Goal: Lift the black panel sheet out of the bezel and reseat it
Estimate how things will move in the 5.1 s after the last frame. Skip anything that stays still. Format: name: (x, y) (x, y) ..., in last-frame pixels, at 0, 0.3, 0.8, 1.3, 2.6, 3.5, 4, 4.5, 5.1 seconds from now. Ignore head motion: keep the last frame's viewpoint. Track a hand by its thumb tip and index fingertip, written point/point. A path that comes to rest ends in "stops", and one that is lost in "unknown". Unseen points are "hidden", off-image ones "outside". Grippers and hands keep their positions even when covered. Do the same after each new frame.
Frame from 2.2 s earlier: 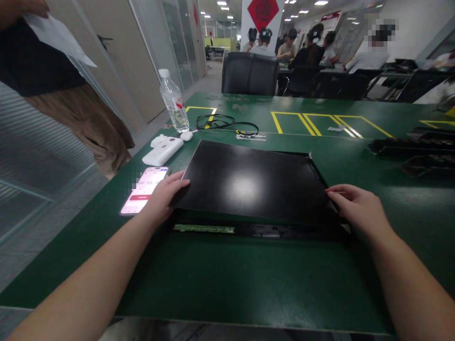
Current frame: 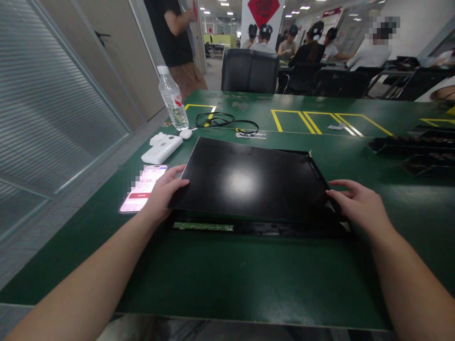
left hand: (192, 181)/(193, 166) (192, 182)/(192, 167) (192, 183)/(191, 167) (188, 175)/(190, 168) (198, 187)/(193, 180) stops

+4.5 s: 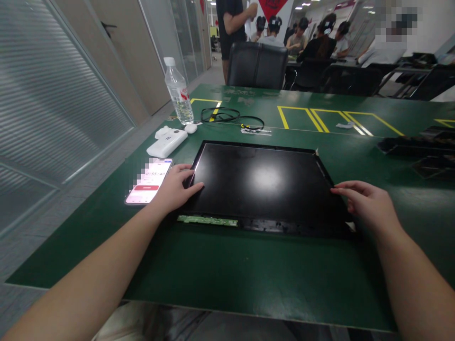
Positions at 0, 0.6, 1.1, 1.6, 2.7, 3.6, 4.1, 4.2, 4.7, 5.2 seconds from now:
left hand: (203, 183)/(198, 176) (204, 184)/(197, 175) (204, 184)/(198, 175) (207, 206)/(208, 183) (199, 211)/(209, 191) (193, 181)/(195, 173) (190, 182)/(198, 176) (188, 182)/(197, 176) (187, 181)/(198, 176) (187, 178)/(189, 169)
right hand: (335, 189)/(334, 189) (335, 189)/(334, 189) (334, 190)/(333, 189) (334, 189)/(333, 189) (324, 193)/(319, 191) (341, 190)/(336, 186) (330, 193)/(327, 189) stops

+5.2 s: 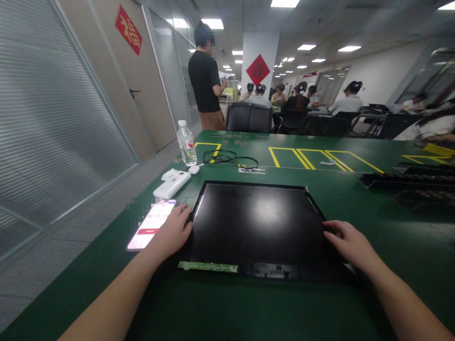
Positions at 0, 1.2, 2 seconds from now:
left hand: (190, 220)/(192, 210) (196, 209)/(194, 203) (199, 208)/(200, 204)

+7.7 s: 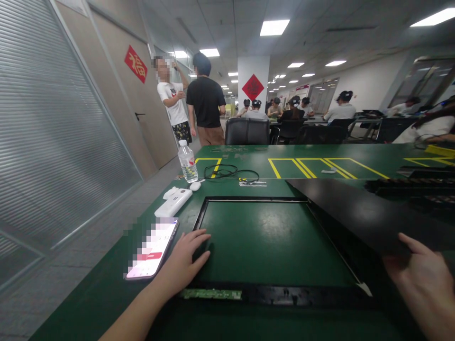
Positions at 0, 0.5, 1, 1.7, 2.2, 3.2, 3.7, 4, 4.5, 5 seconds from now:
black glossy panel sheet: (370, 215) (337, 215) (295, 231) (256, 233) (247, 226) (251, 229) (253, 231) (255, 232) (258, 233) (259, 233)
left hand: (207, 250)/(212, 236) (192, 224)/(197, 218) (184, 221)/(201, 217) (179, 228)/(185, 209) (181, 228)/(184, 208) (188, 229)/(191, 208) (195, 232)/(198, 213) (198, 233)/(201, 214) stops
right hand: (389, 238)/(418, 237) (386, 235)/(394, 230) (374, 240)/(374, 240) (341, 241)/(328, 235) (344, 237)/(333, 225) (339, 237)/(337, 232) (342, 236)/(342, 235) (342, 236)/(342, 235) (342, 237)/(342, 236) (336, 238)/(337, 241)

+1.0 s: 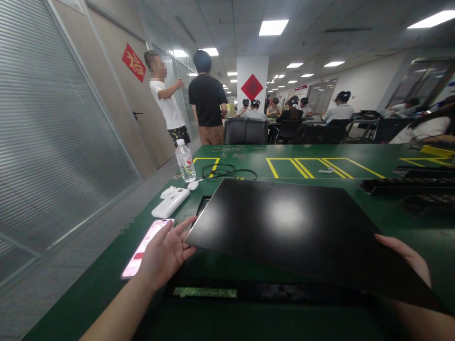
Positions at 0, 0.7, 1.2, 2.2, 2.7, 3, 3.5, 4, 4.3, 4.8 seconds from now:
black glossy panel sheet: (291, 229) (252, 231) (243, 225) (248, 228) (250, 230) (252, 231) (254, 232) stops
left hand: (181, 220)/(198, 216) (175, 227)/(181, 208) (177, 227)/(181, 207) (184, 228)/(188, 207) (191, 230)/(195, 212) (194, 232)/(198, 213) (196, 232)/(199, 215) (196, 233)/(196, 216) stops
right hand: (369, 238)/(369, 238) (336, 239)/(323, 233) (339, 235)/(329, 224) (334, 236)/(333, 230) (337, 235)/(337, 233) (337, 235)/(338, 234) (338, 236)/(337, 235) (331, 237)/(333, 240) stops

